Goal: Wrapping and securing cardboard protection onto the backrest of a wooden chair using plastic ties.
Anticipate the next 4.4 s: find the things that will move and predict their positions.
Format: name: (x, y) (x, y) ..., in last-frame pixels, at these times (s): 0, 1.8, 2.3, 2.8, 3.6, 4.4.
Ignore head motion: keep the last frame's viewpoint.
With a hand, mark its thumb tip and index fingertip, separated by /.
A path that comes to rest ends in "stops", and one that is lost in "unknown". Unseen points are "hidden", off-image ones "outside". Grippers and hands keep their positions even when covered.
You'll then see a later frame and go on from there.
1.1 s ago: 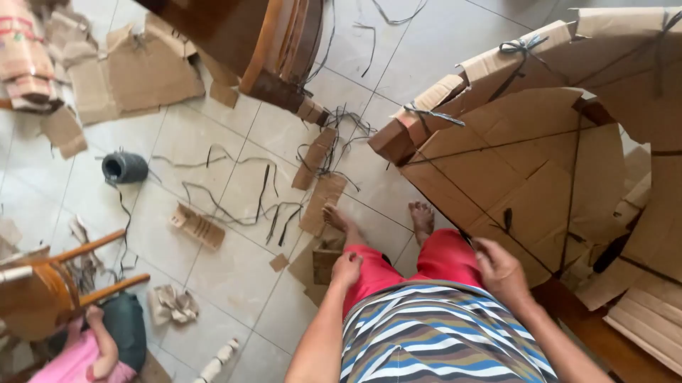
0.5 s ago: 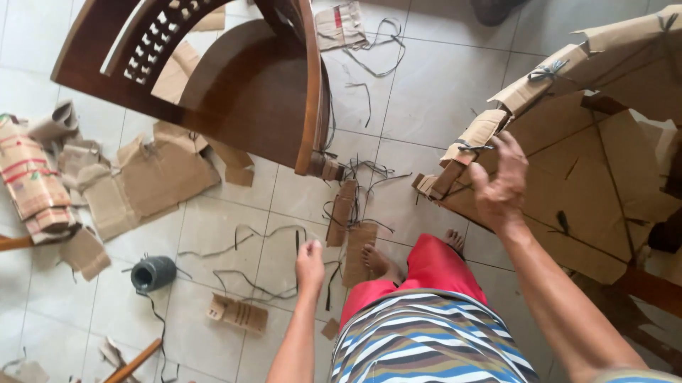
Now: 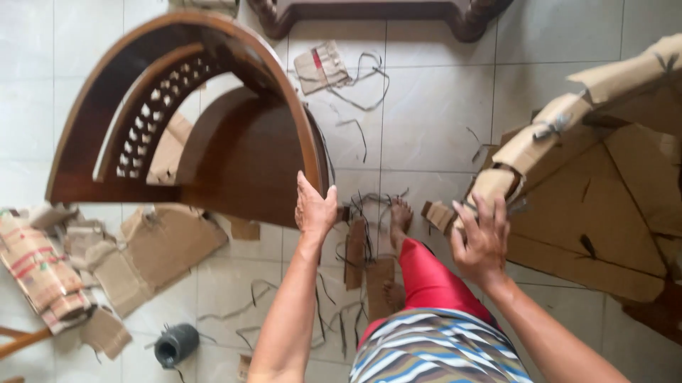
dark plastic tie strand: (368, 109) (368, 109) (382, 139) (389, 125) (358, 248) (381, 298)
right hand: (455, 229)/(454, 205) (374, 121)/(371, 117) (378, 151)/(382, 146) (375, 136)/(386, 129) (352, 288)/(349, 264) (391, 334)/(379, 334)

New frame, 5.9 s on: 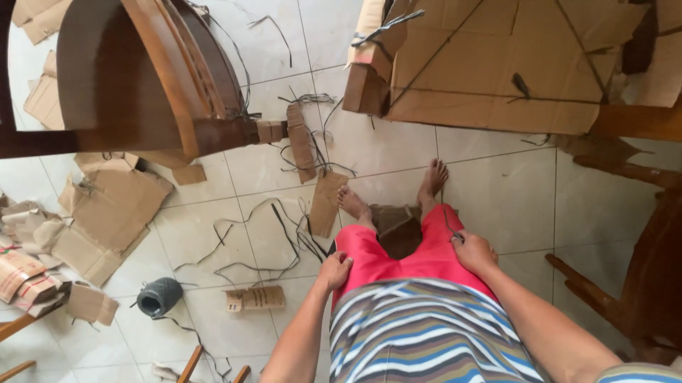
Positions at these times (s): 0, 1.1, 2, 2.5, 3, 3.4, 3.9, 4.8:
dark plastic tie strand: (454, 233) (459, 101) (456, 93) (452, 87) (440, 85) (444, 85) (441, 87) (437, 85)
left hand: (351, 257)/(347, 253) (391, 181)/(397, 174) (529, 35)/(524, 43) unknown
right hand: (453, 235)/(455, 233) (456, 104)/(456, 104) (452, 95)/(454, 94) (449, 87)/(449, 87) (435, 85)/(438, 83) (437, 86)/(441, 85) stops

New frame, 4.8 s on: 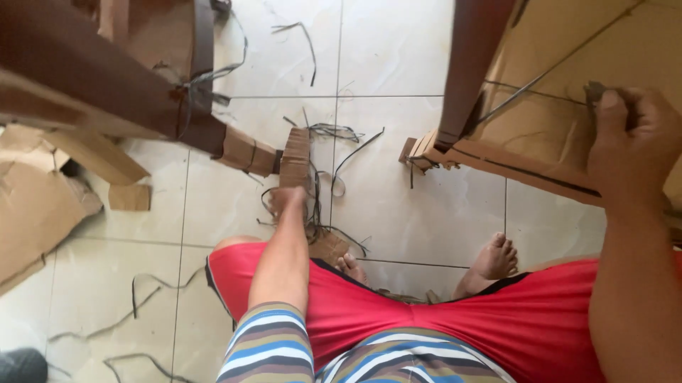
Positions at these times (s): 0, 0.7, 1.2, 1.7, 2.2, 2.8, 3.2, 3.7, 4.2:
dark plastic tie strand: (595, 98) (602, 102) (478, 216) (412, 208) (469, 210) (473, 204) (477, 201) (491, 179) (490, 174)
folded cardboard strip with OCHA print: (295, 165) (361, 138) (393, 186) (393, 186) (375, 183) (379, 176) (384, 162) stops
left hand: (299, 189)/(279, 192) (341, 168)/(345, 164) (447, 226)/(460, 206) (321, 167)/(336, 171) (356, 213)/(343, 208) (371, 193)/(364, 190) (399, 179)/(398, 169) (453, 189)/(455, 203) (491, 180)/(498, 180)
right hand: (612, 96)/(601, 97) (618, 104)/(606, 109) (496, 225)/(478, 222) (475, 218)/(472, 227) (483, 213)/(481, 219) (489, 206)/(485, 212) (497, 203)/(489, 212) (518, 194)/(515, 172) (513, 184)/(499, 155)

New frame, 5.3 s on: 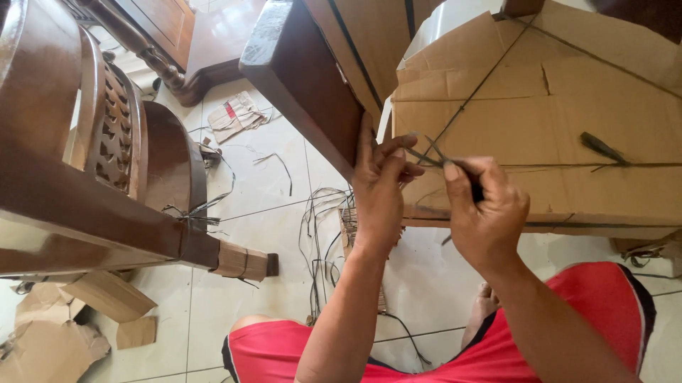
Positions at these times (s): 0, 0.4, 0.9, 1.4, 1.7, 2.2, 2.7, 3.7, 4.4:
dark plastic tie strand: (437, 162) (373, 108) (362, 98) (361, 90) (371, 90) (368, 107) (356, 90) (375, 102) (380, 81)
left hand: (402, 158)/(368, 118) (402, 157)/(372, 111) (399, 158)/(380, 109) (396, 168)/(400, 128) (400, 178)/(408, 150) (388, 210)/(394, 192) (366, 218)/(374, 206) (363, 221)/(369, 210) (365, 224)/(372, 215)
right hand: (452, 164)/(450, 172) (386, 114)/(395, 119) (368, 113)/(380, 119) (358, 94)/(369, 89) (366, 95)/(381, 88) (362, 108)/(370, 98) (358, 85)/(347, 78) (373, 98)/(366, 77) (368, 72)/(370, 68)

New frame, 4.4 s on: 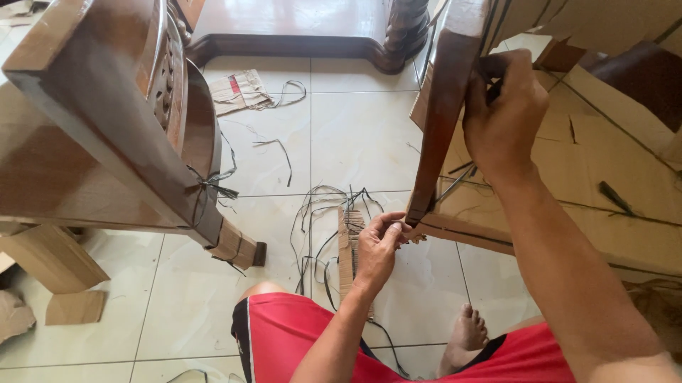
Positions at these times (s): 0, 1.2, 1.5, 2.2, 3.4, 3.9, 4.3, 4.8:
dark plastic tie strand: (490, 85) (475, 89) (484, 90) (479, 86) (449, 221) (462, 219) (439, 228) (434, 242)
left hand: (398, 224)/(406, 216) (397, 225)/(405, 218) (401, 227)/(410, 220) (400, 231)/(407, 225) (452, 227)/(460, 217) (456, 238)/(463, 247) (446, 229)/(447, 218) (432, 229)/(426, 234)
right hand: (479, 74)/(487, 70) (482, 86)/(472, 80) (476, 85)/(477, 82) (485, 91)/(478, 70) (450, 254)/(447, 263) (476, 227)/(490, 189) (445, 229)/(429, 229) (431, 247)/(427, 250)

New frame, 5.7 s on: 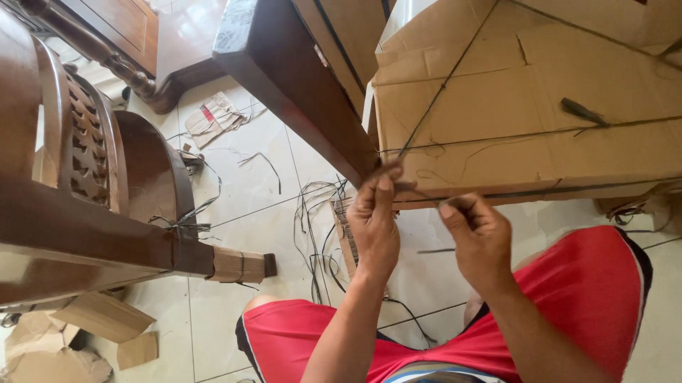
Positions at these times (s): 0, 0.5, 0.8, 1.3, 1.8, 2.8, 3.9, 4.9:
dark plastic tie strand: (432, 199) (391, 108) (360, 85) (357, 58) (400, 21) (346, 61) (298, 171) (419, 128)
folded cardboard strip with OCHA print: (345, 234) (345, 234) (345, 234) (345, 234) (345, 234) (345, 234) (345, 234) (326, 248)
left hand: (383, 177)/(395, 164) (400, 128)/(352, 98) (399, 128)/(349, 86) (395, 161)/(379, 124) (319, 179)/(329, 175) (256, 100)/(272, 93) (275, 213)/(292, 218) (309, 259)/(315, 246)
right hand: (442, 206)/(442, 209) (417, 118)/(422, 125) (383, 94)/(389, 94) (341, 61)/(349, 52) (345, 51)/(351, 45) (365, 71)/(361, 55) (383, 179)/(381, 181) (395, 264)/(380, 228)

